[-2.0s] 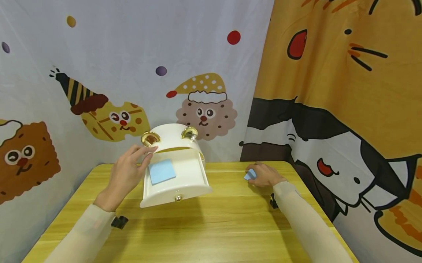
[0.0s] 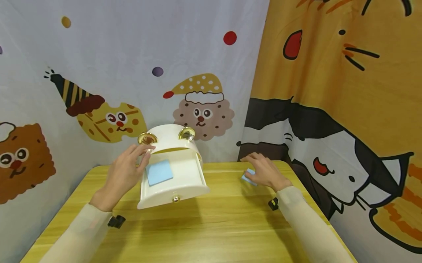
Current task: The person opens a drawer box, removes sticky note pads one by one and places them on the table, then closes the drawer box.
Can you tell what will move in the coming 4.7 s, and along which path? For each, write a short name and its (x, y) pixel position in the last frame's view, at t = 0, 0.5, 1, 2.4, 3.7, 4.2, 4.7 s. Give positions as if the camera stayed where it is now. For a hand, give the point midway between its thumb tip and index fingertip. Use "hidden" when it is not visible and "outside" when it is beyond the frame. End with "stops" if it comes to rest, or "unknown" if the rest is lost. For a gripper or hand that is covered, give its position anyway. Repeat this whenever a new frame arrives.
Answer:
right hand: (244, 167) (240, 162) (235, 159) (216, 156) (191, 161) (184, 164) (177, 167)

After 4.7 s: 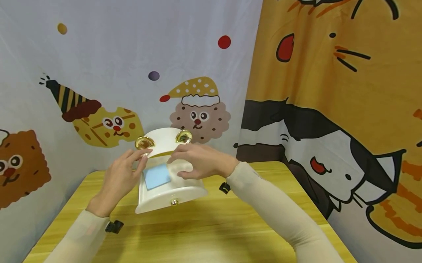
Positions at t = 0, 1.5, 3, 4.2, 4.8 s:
light blue sticky note pad: (158, 176) (158, 177) (163, 178) (169, 174) (172, 172)
right hand: (174, 170) (159, 181) (162, 182) (170, 180) (175, 178)

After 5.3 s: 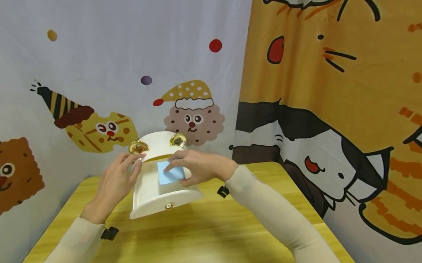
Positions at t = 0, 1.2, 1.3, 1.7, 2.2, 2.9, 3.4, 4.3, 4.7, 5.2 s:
light blue sticky note pad: (171, 172) (194, 172) (196, 172) (202, 173) (211, 174) (224, 175) (230, 177) (236, 184) (237, 186) (239, 188)
right hand: (173, 178) (196, 179) (198, 179) (205, 180) (214, 181) (226, 181) (231, 182) (238, 188) (239, 190) (241, 192)

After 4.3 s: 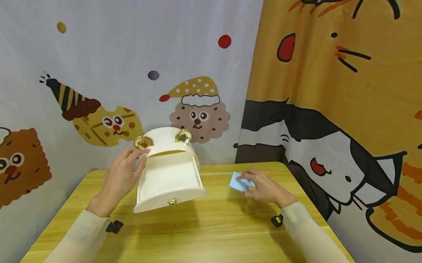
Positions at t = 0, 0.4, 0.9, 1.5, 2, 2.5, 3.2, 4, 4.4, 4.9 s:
light blue sticky note pad: (240, 183) (241, 185) (243, 187) (243, 190) stops
right hand: (241, 187) (243, 189) (245, 191) (245, 194) (244, 196) (243, 197) (242, 196) (242, 195) (240, 193) (228, 195)

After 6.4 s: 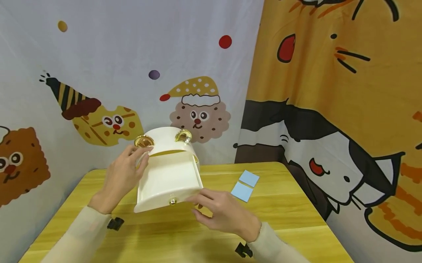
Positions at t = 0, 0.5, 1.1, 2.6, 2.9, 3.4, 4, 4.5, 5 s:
white drawer with gold knob: (169, 182) (169, 182) (169, 182) (168, 179) (168, 178) (167, 175) (168, 172) (168, 169) (168, 167)
right hand: (189, 208) (179, 211) (175, 208) (171, 201) (171, 200) (170, 196) (169, 190) (169, 185) (169, 183)

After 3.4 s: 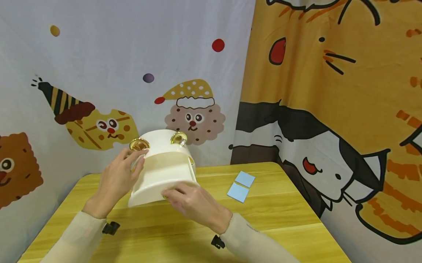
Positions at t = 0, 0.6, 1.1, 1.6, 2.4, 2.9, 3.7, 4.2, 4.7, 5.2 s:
white drawer with gold knob: (164, 178) (164, 175) (164, 171) (164, 169) (164, 166) (164, 165) stops
right hand: (167, 198) (165, 192) (165, 187) (165, 185) (165, 181) (165, 179) (164, 177) (164, 176) (164, 177) (166, 180)

